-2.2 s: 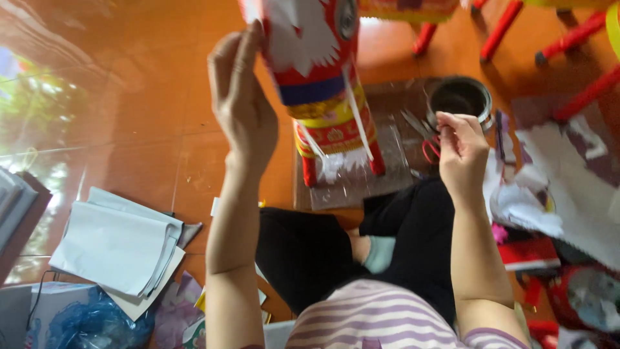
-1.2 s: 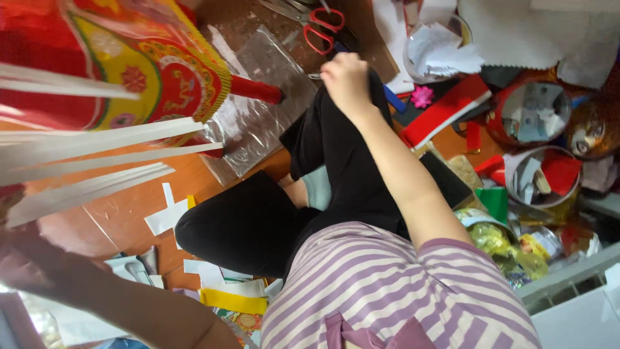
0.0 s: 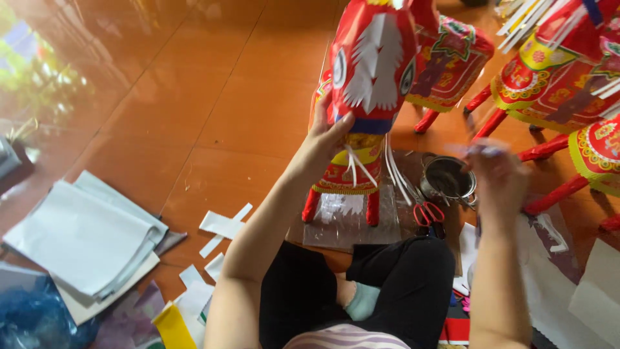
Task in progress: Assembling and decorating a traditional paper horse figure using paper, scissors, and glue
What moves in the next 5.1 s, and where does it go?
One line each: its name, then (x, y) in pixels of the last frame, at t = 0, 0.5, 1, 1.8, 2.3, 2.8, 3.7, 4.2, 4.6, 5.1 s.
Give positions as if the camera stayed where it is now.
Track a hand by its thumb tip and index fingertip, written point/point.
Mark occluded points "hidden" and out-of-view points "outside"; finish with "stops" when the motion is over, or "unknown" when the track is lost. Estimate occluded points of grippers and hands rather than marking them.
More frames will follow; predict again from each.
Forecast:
red paper horse: (356, 121) (364, 146) (361, 158) (361, 160) (359, 143) (357, 133) (358, 156) stops
blue and white pen: (475, 150) (506, 52) (444, 66) hidden hidden hidden (402, 216) stops
left hand: (350, 116)/(336, 86) (346, 172)/(321, 118) (344, 185)/(325, 130) (351, 183)/(327, 128) (349, 160)/(327, 113) (346, 124)/(331, 94) (328, 216)/(317, 190) (330, 252)/(329, 244) stops
right hand: (473, 149)/(473, 147) (553, 32)/(550, 39) (453, 64)/(459, 66) unknown

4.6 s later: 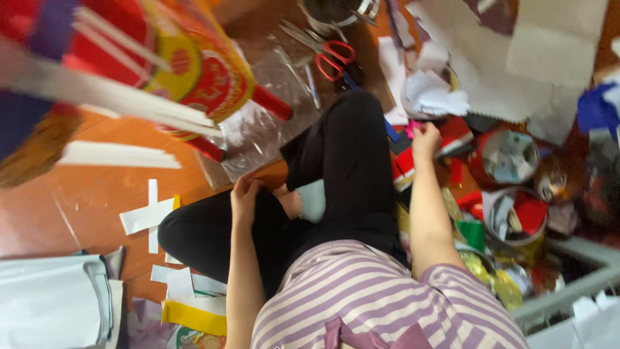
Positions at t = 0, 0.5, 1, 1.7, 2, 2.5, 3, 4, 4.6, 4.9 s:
pink flower: (414, 129) (417, 133) (390, 133) (303, 156) (298, 160) (296, 158) (283, 156) (254, 154) (234, 173) (236, 174)
pink flower: hidden hidden (381, 131) (287, 155) (279, 167) (262, 167) stops
wooden glue stick: (341, 23) (341, 23) (341, 23) (341, 23) (341, 23) (341, 23) (341, 23) (332, 62) (286, 182) (287, 184)
left hand: (258, 180)/(255, 170) (261, 177)/(256, 168) (286, 169)/(284, 157) (283, 161)/(279, 153) (282, 159)/(278, 149) (297, 163)/(294, 160) (281, 155)/(280, 152) (253, 159)/(250, 151) (240, 174)/(240, 165) (241, 176)/(245, 170)
right hand: (413, 128)/(419, 126) (413, 126)/(419, 127) (377, 129)/(384, 124) (304, 163)/(304, 148) (303, 163)/(299, 151) (297, 162)/(296, 159) (281, 153)/(285, 156) (357, 92)/(349, 77) (326, 190)/(317, 183) (325, 191)/(317, 183)

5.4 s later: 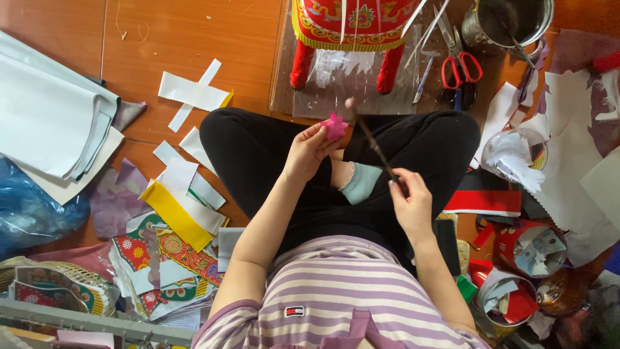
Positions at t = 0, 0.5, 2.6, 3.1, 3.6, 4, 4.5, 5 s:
red paper horse: (351, 19) (351, 19) outside outside outside outside outside outside
wooden glue stick: (374, 145) (374, 152) hidden hidden hidden hidden (512, 48) (512, 48)

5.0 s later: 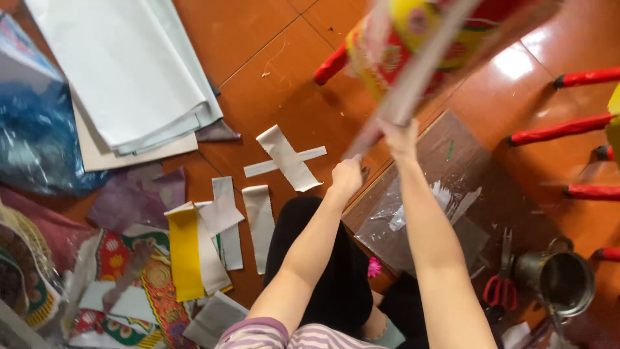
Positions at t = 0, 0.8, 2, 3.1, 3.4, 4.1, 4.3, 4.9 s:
red paper horse: (421, 44) (330, 71) stops
left hand: (369, 172)/(360, 164) (357, 167)/(350, 161) (335, 184)/(316, 184) unknown
right hand: (376, 118)/(399, 100) (371, 154)/(386, 140) outside outside outside outside outside outside

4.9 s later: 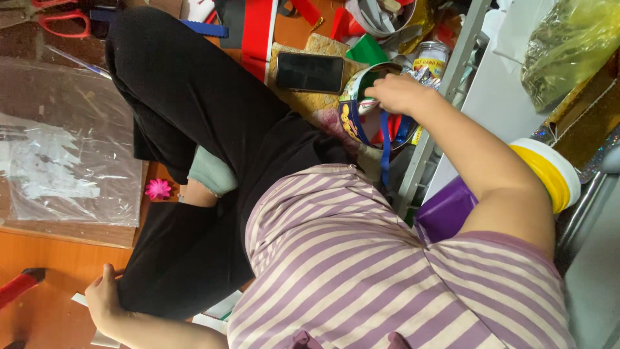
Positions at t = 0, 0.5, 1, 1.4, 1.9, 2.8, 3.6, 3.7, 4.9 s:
folded pale pink paper: hidden hidden hidden (388, 113) (386, 106) (381, 88) (144, 166) (100, 182) (69, 215)
blue paper strip with white back: (386, 145) (386, 145) (386, 145) (386, 145) (370, 151) (366, 155) (270, 136) (270, 128) (333, 135)
left hand: (108, 266)/(127, 270) (105, 267)/(126, 272) (105, 266)/(126, 271) (106, 267)/(126, 271) (107, 267)/(126, 270) (107, 266)/(125, 265) (157, 190)/(139, 184) (121, 203)/(95, 200) (71, 236)/(52, 228)
right hand: (384, 103)/(373, 100) (381, 108)/(370, 101) (382, 130)/(381, 87) (405, 99)/(391, 103) (366, 125)/(367, 112) (391, 55)/(393, 60) (284, 68)/(279, 52) (306, 81)/(292, 53) (420, 83)/(405, 90)

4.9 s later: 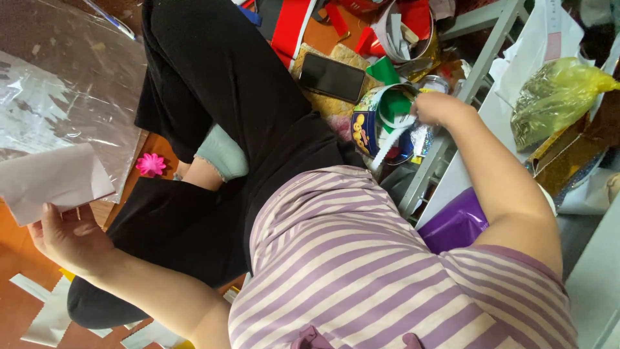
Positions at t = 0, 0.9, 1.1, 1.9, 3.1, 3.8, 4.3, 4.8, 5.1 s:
folded pale pink paper: (53, 180) (77, 168) (88, 169) (62, 171) (40, 271) (62, 255) (60, 247) (60, 243) (82, 222)
red-handled scissors: outside outside outside outside (169, 220) (170, 222) (173, 212) (172, 212) (166, 205)
left hand: (53, 204)/(28, 192) (82, 178)/(53, 174) (88, 172)/(91, 173) (82, 178)/(73, 178) (77, 260)/(71, 266) (99, 251)/(90, 258) (100, 244)/(88, 253) (102, 243)/(90, 250) (122, 224)/(108, 230)
right hand: (430, 115)/(413, 119) (114, 162)/(106, 163) (109, 139)/(113, 133) outside (188, 225)/(174, 223) (190, 224)/(173, 226) (188, 217)/(181, 216) (187, 217)/(190, 213) (178, 209)/(176, 211)

